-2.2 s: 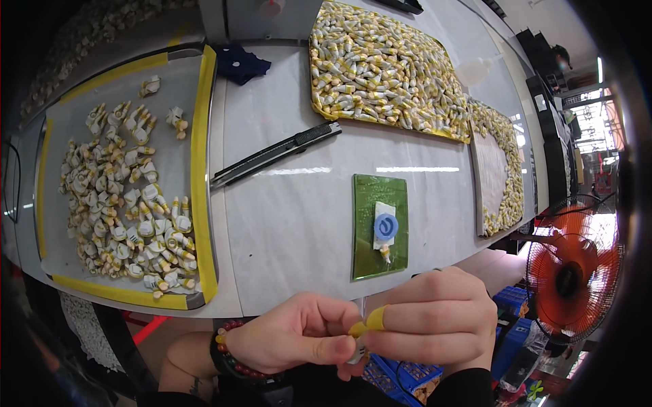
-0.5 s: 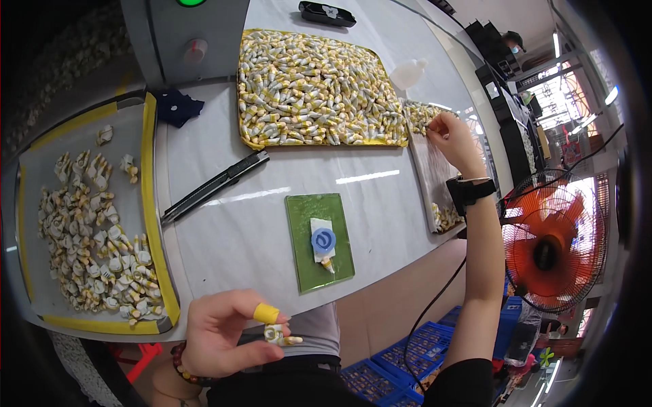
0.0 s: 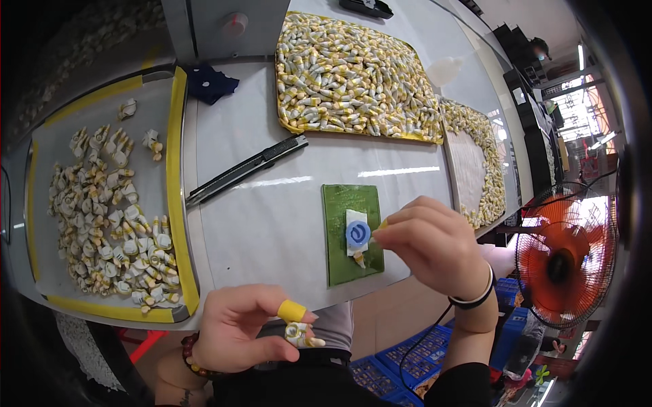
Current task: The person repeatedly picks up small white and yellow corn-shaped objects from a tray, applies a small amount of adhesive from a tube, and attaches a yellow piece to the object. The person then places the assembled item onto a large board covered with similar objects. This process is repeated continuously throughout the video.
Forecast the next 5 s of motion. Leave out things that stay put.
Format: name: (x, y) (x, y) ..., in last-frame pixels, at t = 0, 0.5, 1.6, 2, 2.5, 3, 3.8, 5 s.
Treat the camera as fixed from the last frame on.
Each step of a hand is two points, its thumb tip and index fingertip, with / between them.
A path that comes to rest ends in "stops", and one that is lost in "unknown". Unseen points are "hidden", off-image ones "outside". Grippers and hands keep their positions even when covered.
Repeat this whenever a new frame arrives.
white and yellow figurine body: (296, 334) (300, 343) (322, 365) (313, 351) (321, 357) (220, 355) hidden hidden
small white and yellow arm piece: (315, 342) (322, 354) (339, 372) (324, 366) (327, 366) (235, 366) hidden hidden
small white and yellow arm piece: (373, 238) (368, 252) (335, 356) (331, 354) (336, 372) hidden hidden hidden
left hand: (299, 359)/(297, 313) (316, 375)/(294, 326) (327, 366)/(319, 351) (321, 358)/(312, 332) (323, 371)/(323, 346) (217, 355)/(212, 334) (85, 52)/(86, 41) (263, 360)/(304, 350)
right hand: (393, 242)/(388, 227) (385, 270)/(379, 259) (337, 351)/(351, 353) (333, 362)/(349, 353) (332, 368)/(334, 357) (343, 361)/(356, 347) (422, 302)/(434, 297) (399, 236)/(406, 220)

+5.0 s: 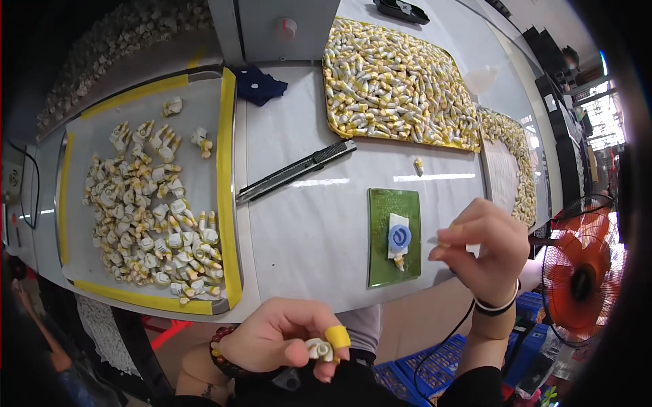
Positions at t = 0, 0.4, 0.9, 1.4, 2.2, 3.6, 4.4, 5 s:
white and yellow figurine body: (319, 350) (340, 348) (340, 348) (351, 329) (368, 349) (384, 343) (351, 352) (337, 331)
small white and yellow arm piece: (436, 243) (418, 244) (404, 231) (408, 276) (380, 345) (394, 346) (370, 361) (352, 339)
left hand: (303, 355)/(339, 348) (323, 364)/(348, 339) (319, 355)/(353, 333) (332, 316)/(360, 326) (367, 327)/(366, 346) (377, 351)/(379, 338) (359, 373)/(358, 339) (339, 349)/(334, 312)
right hand: (437, 241)/(446, 226) (435, 249)/(430, 236) (421, 250)/(417, 232) (424, 287)/(421, 267) (398, 341)/(392, 340) (398, 341)/(398, 337) (526, 283)/(531, 270) (511, 153)/(514, 151)

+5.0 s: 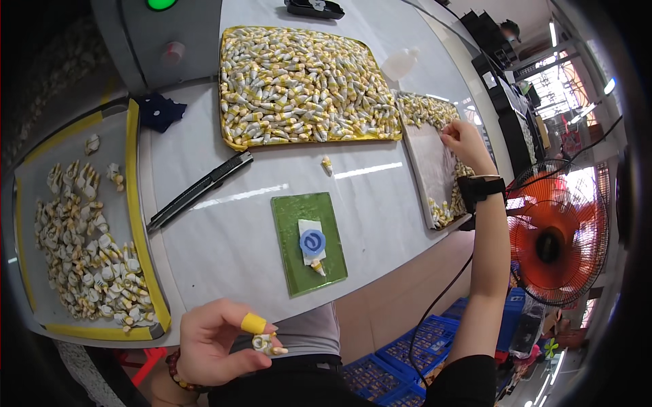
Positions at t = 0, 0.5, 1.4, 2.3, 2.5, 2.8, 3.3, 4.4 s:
white and yellow figurine body: (263, 344) (253, 350) (281, 371) (295, 367) (286, 359) (288, 368) (239, 377) hidden
small white and yellow arm piece: (279, 350) (269, 358) (301, 379) (316, 374) (301, 371) (292, 373) (254, 386) hidden
small white and yellow arm piece: hidden (355, 238) (310, 359) (305, 359) (296, 356) (300, 381) hidden hidden
left hand: (267, 361)/(257, 326) (254, 371)/(258, 334) (293, 388)/(282, 358) (304, 374)/(290, 354) (302, 371)/(271, 345) (288, 380)/(289, 352) (232, 380)/(222, 357) (25, 217)/(35, 192)
right hand: (444, 134)/(447, 132) (372, 237)/(363, 227) (319, 347)/(327, 348) (299, 354)/(314, 356) (295, 356)/(306, 355) (307, 368)/(294, 360) (309, 371)/(309, 363) (431, 181)/(429, 169)

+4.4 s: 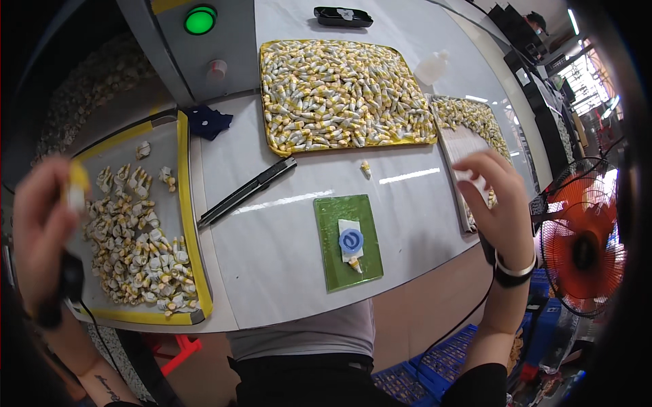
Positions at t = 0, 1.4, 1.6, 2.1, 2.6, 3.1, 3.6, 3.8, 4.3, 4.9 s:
white and yellow figurine body: (75, 197) (207, 349) (211, 344) (220, 331) (255, 340) (299, 342) (308, 352) (310, 357) (304, 347) (281, 329)
small white and yellow arm piece: hidden (383, 126) (382, 127) (389, 129) (352, 233) (350, 267) (303, 342) (304, 348) (311, 353) (294, 334)
left hand: (69, 213)/(78, 193) (194, 363)/(228, 343) (185, 353)/(204, 320) (197, 325)/(233, 326) (222, 346)/(285, 336) (279, 345)/(319, 336) (284, 339)/(322, 350) (288, 344)/(324, 354) (311, 365)/(305, 337) (287, 346)/(277, 316)
right hand: (463, 179)/(460, 167) (394, 127)/(387, 120) (395, 127)/(385, 120) (398, 135)/(400, 132) (376, 240)/(365, 236) (373, 272)/(356, 267) (332, 333)/(309, 331) (331, 337)/(310, 333) (325, 349)/(320, 349) (503, 130)/(501, 120)

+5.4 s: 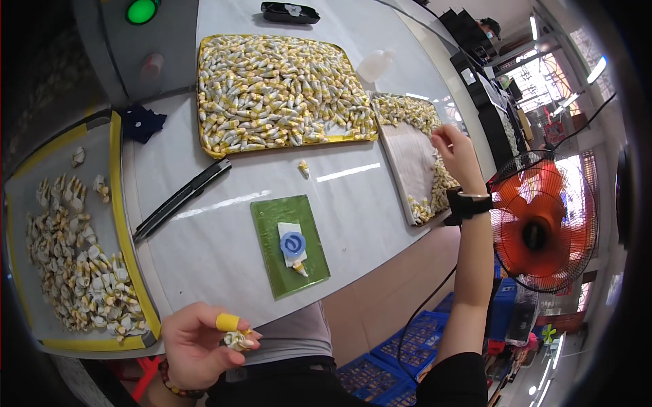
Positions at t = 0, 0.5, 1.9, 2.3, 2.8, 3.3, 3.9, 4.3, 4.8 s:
white and yellow figurine body: (235, 341) (236, 346) (275, 362) (276, 358) (278, 367) (120, 341) hidden hidden hidden
small white and yellow arm piece: (250, 345) (253, 350) (295, 365) (293, 367) (282, 373) (133, 349) hidden hidden hidden
small white and yellow arm piece: (435, 140) (300, 239) (279, 352) (288, 354) (290, 377) hidden hidden hidden hidden
left hand: (240, 357)/(228, 326) (245, 367)/(239, 329) (290, 370)/(267, 352) (291, 361)/(265, 340) (279, 377)/(279, 356) (136, 357)/(109, 319) (48, 95)/(47, 82) outside (272, 383)/(273, 343)
right hand: (432, 140)/(432, 137) (333, 248)/(314, 237) (286, 350)/(291, 345) (283, 352)/(294, 353) (291, 369)/(277, 362) (322, 369)/(320, 340) (365, 311)/(374, 299) (349, 127)/(343, 121) (337, 126)/(335, 118)

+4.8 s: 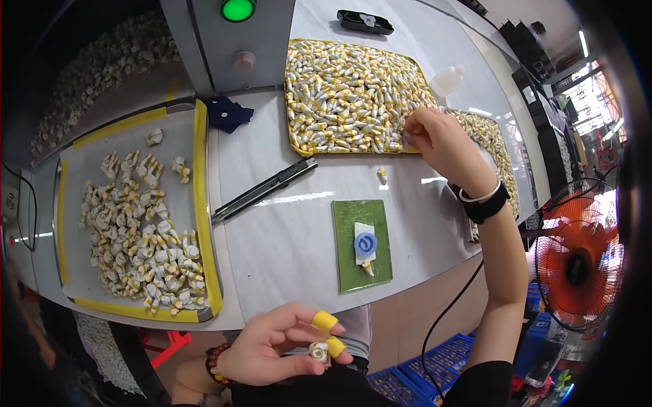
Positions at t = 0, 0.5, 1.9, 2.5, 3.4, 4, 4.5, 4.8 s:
white and yellow figurine body: (319, 352) (307, 356) (329, 353) (310, 351) (311, 346) (316, 346) (330, 354) (334, 356)
small white and yellow arm piece: (407, 135) (384, 241) hidden (320, 360) (322, 355) (334, 354) (348, 361) (350, 363)
small white and yellow arm piece: hidden hidden hidden (498, 171) (437, 215) (367, 262) (340, 346) (340, 346)
left hand: (323, 372)/(333, 335) (295, 378)/(320, 345) (322, 339)/(337, 342) (301, 366)/(315, 336) (302, 356)/(313, 333) (323, 368)/(313, 331) (334, 370)/(331, 347) (338, 367)/(330, 348)
right hand: (416, 138)/(415, 131) (413, 238)/(399, 228) (355, 333)/(345, 336) (500, 174)/(499, 163) (449, 213)/(446, 204) (387, 272)/(379, 263) (346, 341)/(353, 342) (342, 345)/(355, 344)

